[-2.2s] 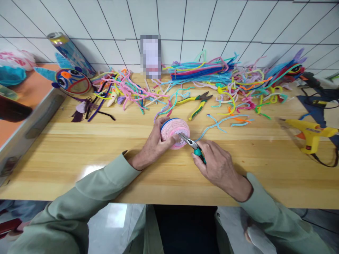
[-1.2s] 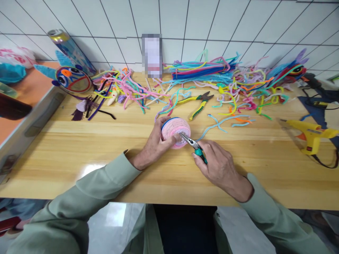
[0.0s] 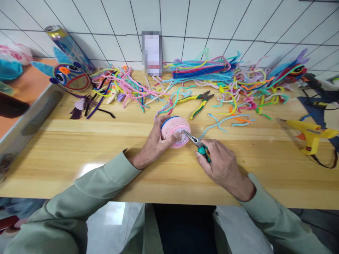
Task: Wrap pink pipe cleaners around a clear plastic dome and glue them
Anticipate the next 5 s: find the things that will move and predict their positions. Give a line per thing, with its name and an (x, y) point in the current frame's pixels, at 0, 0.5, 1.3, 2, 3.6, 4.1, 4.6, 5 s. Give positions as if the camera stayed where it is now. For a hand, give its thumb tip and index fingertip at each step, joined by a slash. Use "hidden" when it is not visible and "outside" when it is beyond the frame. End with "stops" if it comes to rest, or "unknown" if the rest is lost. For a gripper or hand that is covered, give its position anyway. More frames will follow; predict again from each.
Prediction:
teal-handled needle-nose pliers: (199, 145) (232, 137) (256, 148) stops
right hand: (200, 151)/(198, 144) (230, 142)/(230, 134) (276, 139)/(262, 137) (177, 146)/(184, 122) (270, 77)/(267, 82) (270, 72)/(265, 77) (260, 80)/(261, 83) (276, 67)/(272, 71)

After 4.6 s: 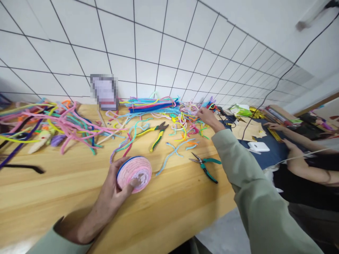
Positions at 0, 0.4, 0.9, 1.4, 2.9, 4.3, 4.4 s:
right hand: (195, 113)/(196, 114) (201, 105)/(200, 107) unknown

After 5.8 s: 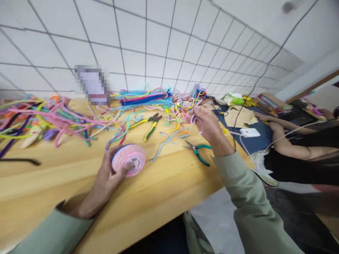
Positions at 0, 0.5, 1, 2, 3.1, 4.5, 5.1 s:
dome wrapped in pink pipe cleaners: (129, 160) (131, 160) (131, 160) (135, 161) (129, 161) (135, 169) (139, 173)
pale pink pipe cleaner: (195, 119) (170, 140) (174, 141) (182, 138) (167, 143) (163, 142) (162, 143)
left hand: (133, 160)/(126, 146) (134, 161)/(127, 144) (133, 159)/(127, 143) (134, 161)/(128, 145) (130, 161)/(128, 144) (132, 164)/(128, 151) (136, 171)/(131, 153)
right hand: (195, 106)/(194, 113) (165, 138)/(166, 141) (175, 133)/(173, 136) (176, 131)/(174, 132) (163, 142)/(163, 148) (161, 145)/(160, 149) (161, 145)/(160, 149)

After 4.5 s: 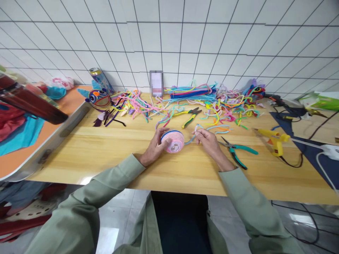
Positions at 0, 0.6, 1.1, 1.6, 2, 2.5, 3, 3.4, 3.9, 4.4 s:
pale pink pipe cleaner: (197, 131) (196, 132) (195, 132) (184, 131) (185, 127) (183, 123) (184, 137) (181, 142) (183, 153) (205, 208)
left hand: (171, 138)/(169, 130) (172, 145)/(171, 132) (170, 141)/(169, 129) (187, 130)/(182, 133) (177, 114)/(172, 125) (168, 103)/(163, 117) (165, 117)/(161, 129) (152, 130)/(155, 136) (149, 150)/(152, 157) (186, 178)/(190, 181)
right hand: (195, 132)/(194, 137) (195, 132)/(193, 137) (195, 132)/(193, 136) (187, 131)/(184, 132) (188, 132)/(188, 140) (196, 141)/(194, 149) (204, 157)/(200, 164) (209, 156)/(203, 154) (217, 156)/(215, 157) (193, 187)/(192, 185)

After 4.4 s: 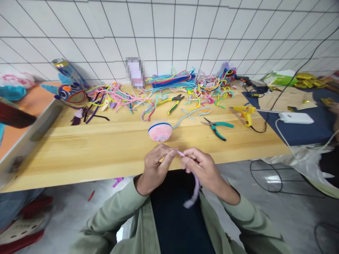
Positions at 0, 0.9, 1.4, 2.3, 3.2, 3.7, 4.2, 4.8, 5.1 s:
pale pink pipe cleaner: (193, 171) (181, 157) (181, 161) (201, 141) (200, 140) (198, 139) (197, 149) (198, 154) (197, 154)
left hand: (174, 152)/(178, 154) (175, 156)/(174, 167) (178, 169)/(177, 164) (188, 151)/(190, 161) (196, 162)/(198, 168) (193, 163)/(195, 169) (194, 147)/(197, 157) (203, 153)/(193, 165) (202, 150)/(195, 164)
right hand: (181, 158)/(181, 158) (186, 157)/(184, 160) (186, 159)/(189, 164) (199, 143)/(191, 146) (201, 128)/(197, 138) (199, 129)/(197, 133) (194, 130)/(193, 134) (196, 127)/(194, 134) (199, 122)/(195, 130)

